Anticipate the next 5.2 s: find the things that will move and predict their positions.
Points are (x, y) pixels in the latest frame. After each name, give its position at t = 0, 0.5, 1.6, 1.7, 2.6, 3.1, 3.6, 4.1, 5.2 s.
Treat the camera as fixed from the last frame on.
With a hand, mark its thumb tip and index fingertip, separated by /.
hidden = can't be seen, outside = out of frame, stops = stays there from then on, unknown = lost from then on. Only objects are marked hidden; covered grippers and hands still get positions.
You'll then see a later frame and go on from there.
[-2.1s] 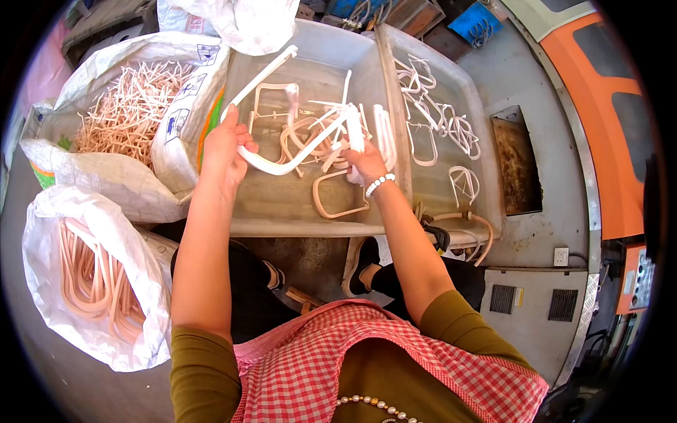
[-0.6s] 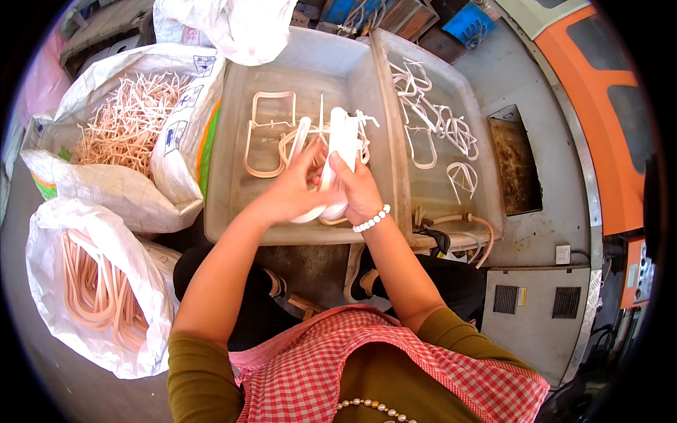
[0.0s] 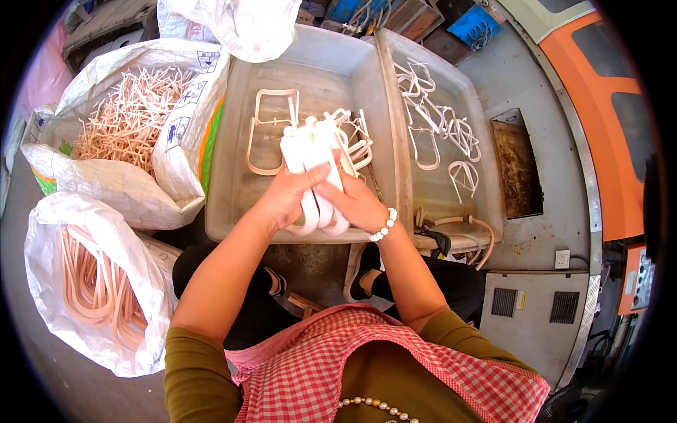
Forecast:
bundle of pale pink U-shaped plastic handles: (312, 174) (313, 168) (285, 196) (278, 192) (274, 179) (274, 171) (282, 178) (282, 174) (296, 173)
pale pink U-shaped plastic handle: hidden hidden (315, 145) (315, 145) (350, 136) (369, 189) (345, 201) (340, 207) (354, 227)
left hand: (325, 163)/(336, 159) (347, 205)/(345, 189) (292, 167)/(296, 168) (284, 158)/(291, 163) (284, 148)/(286, 151) (286, 142)/(289, 145) (293, 145)/(298, 151) (301, 144)/(310, 147) (287, 187)/(307, 169)
right hand: (321, 182)/(312, 176) (376, 125)/(332, 142) (278, 53)/(284, 15) (295, 102)/(294, 79) (366, 136)/(375, 137) (413, 129)/(400, 140) (384, 148)/(369, 160) (371, 159)/(354, 169) (396, 156)/(394, 148)

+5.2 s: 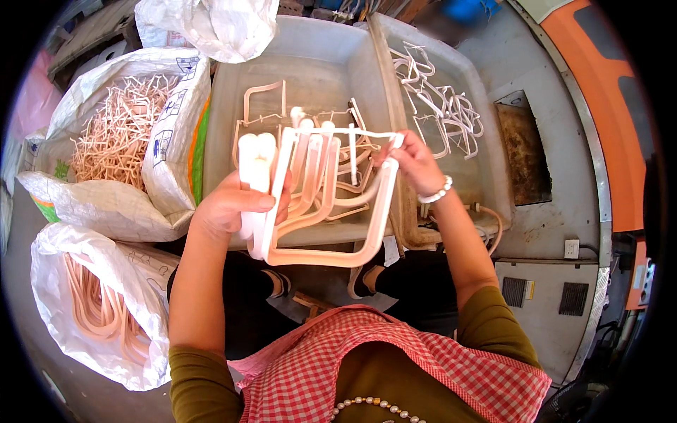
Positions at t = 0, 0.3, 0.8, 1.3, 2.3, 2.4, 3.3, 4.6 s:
bundle of pale pink U-shaped plastic handles: (277, 185) (251, 176) (279, 188) (297, 192) (256, 175) (252, 177) (272, 181) (275, 196)
pale pink U-shaped plastic handle: (344, 238) (396, 179) (380, 181) (323, 190) hidden hidden hidden hidden
pale pink U-shaped plastic handle: hidden hidden hidden hidden (346, 140) (340, 143) (385, 117) (308, 202)
left hand: (267, 203)/(289, 179) (298, 194)/(289, 173) (309, 178)/(305, 167) (322, 191)/(320, 167) (267, 146)/(256, 132) (271, 144)/(259, 130) (285, 157)/(280, 147) (317, 209)/(314, 178)
right hand: (390, 152)/(388, 143) (392, 181)/(397, 170) (365, 140)/(374, 140) (332, 142)/(311, 153) (302, 141)/(308, 141) (310, 162)/(318, 159) (410, 131)/(402, 137) (320, 190)/(308, 181)

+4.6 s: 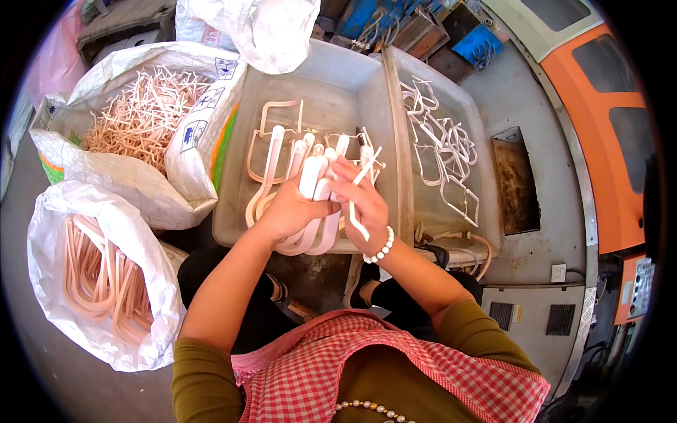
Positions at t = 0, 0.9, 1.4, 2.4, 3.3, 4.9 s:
bundle of pale pink U-shaped plastic handles: (301, 192) (304, 179) (311, 184) (307, 179) (305, 187) (341, 212)
left hand: (337, 209)/(334, 183) (333, 228)/(338, 199) (343, 222)/(339, 188) (309, 157)/(307, 151) (317, 161)/(316, 153) (298, 159)/(350, 186)
right hand: (342, 191)/(335, 180) (364, 189)/(369, 195) (385, 200)/(375, 190) (399, 72)/(390, 52) (333, 208)/(333, 189) (388, 236)/(374, 230)

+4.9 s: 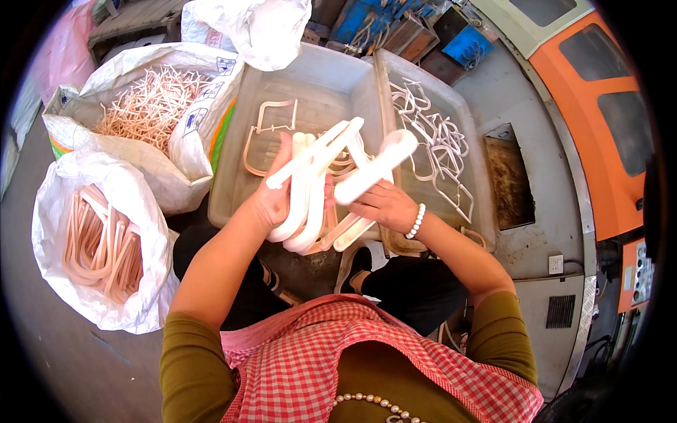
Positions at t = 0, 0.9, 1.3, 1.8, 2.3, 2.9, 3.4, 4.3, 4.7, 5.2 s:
bundle of pale pink U-shaped plastic handles: (323, 185) (331, 207) (250, 218) (56, 256) (110, 273) (127, 269) (131, 276) (128, 271) (118, 274) (118, 274)
white woven sack of plastic handles: (104, 243) (104, 243) (104, 243) (123, 250) (107, 274) (114, 275) (118, 271) (107, 281) (109, 275) (110, 261)
left hand: (283, 135)/(330, 160) (320, 182)/(369, 176) (233, 312)/(261, 197) (100, 202)/(83, 190) (168, 311)/(156, 273) (186, 280)/(195, 275) (171, 279)/(161, 264) (59, 348)/(59, 350) (58, 355)/(55, 350) (47, 287)/(56, 274)
right hand: (370, 211)/(355, 203) (342, 195)/(327, 177) (319, 206)/(288, 184) (158, 240)/(161, 235) (162, 289)/(165, 262) (164, 265)/(175, 248) (177, 255)/(184, 224) (142, 321)/(120, 307) (134, 194)/(134, 181) (127, 188)/(129, 176)

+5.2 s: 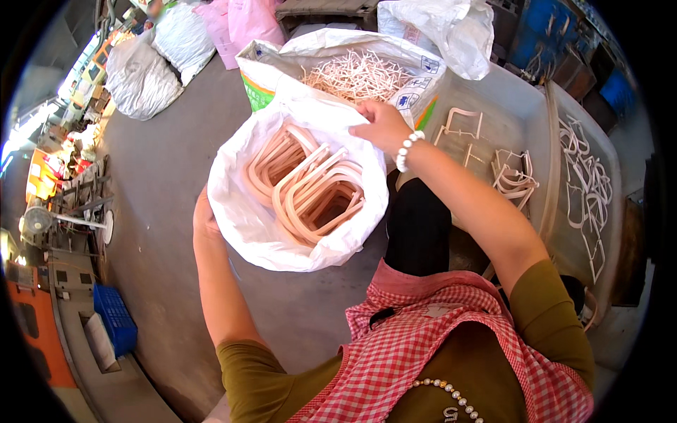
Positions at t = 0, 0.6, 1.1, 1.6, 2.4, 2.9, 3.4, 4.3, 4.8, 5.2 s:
small bunch of pale pink plastic handles: (514, 178) (514, 178) (514, 178) (514, 178) (487, 185) (511, 170) (530, 180) (523, 176) (504, 175) (500, 190)
white woven sack of plastic handles: (298, 182) (292, 171) (279, 178) stops
left hand: (219, 175)/(234, 170) (193, 138)/(185, 106) (231, 81)/(206, 59) (485, 157)/(481, 141) (476, 169)/(469, 158) (491, 145)/(491, 156) (456, 102)/(464, 103) (501, 127)/(506, 146) (510, 149)/(512, 154) (521, 178)/(520, 184)
right hand: (351, 128)/(354, 120) (370, 126)/(373, 100) (353, 253)/(353, 240) (479, 213)/(485, 211) (474, 198)/(472, 201) (510, 185)/(501, 184) (543, 183)/(531, 182) (562, 190)/(553, 192) (540, 218)/(536, 213) (512, 204)/(508, 191)

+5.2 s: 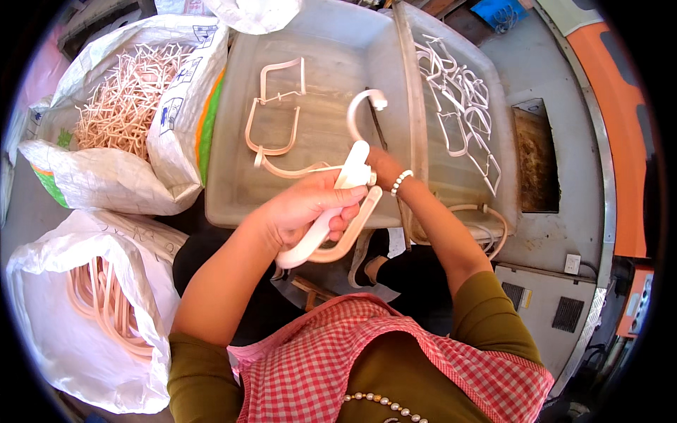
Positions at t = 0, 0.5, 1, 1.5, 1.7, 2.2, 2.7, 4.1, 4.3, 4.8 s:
small bunch of pale pink plastic handles: (333, 201) (309, 162) (444, 121) (276, 156) (289, 165) (340, 193) (328, 186) (308, 177) (302, 178) (323, 164)
left hand: (364, 190)/(364, 191) (338, 192)/(340, 194) (267, 217)/(292, 216) (309, 152)/(299, 140) (317, 134)/(309, 131) (345, 148)/(348, 141) (351, 153)/(351, 142) (353, 184)/(351, 167) (346, 162)/(344, 157) (359, 179)/(356, 163)
right hand: (363, 171)/(354, 157) (320, 193)/(308, 169) (385, 226)/(375, 205) (415, 149)/(408, 155) (398, 164)/(382, 161) (370, 128)/(333, 138) (378, 118)/(326, 131) (433, 112)/(402, 117) (397, 147)/(385, 138) (429, 104)/(405, 109)

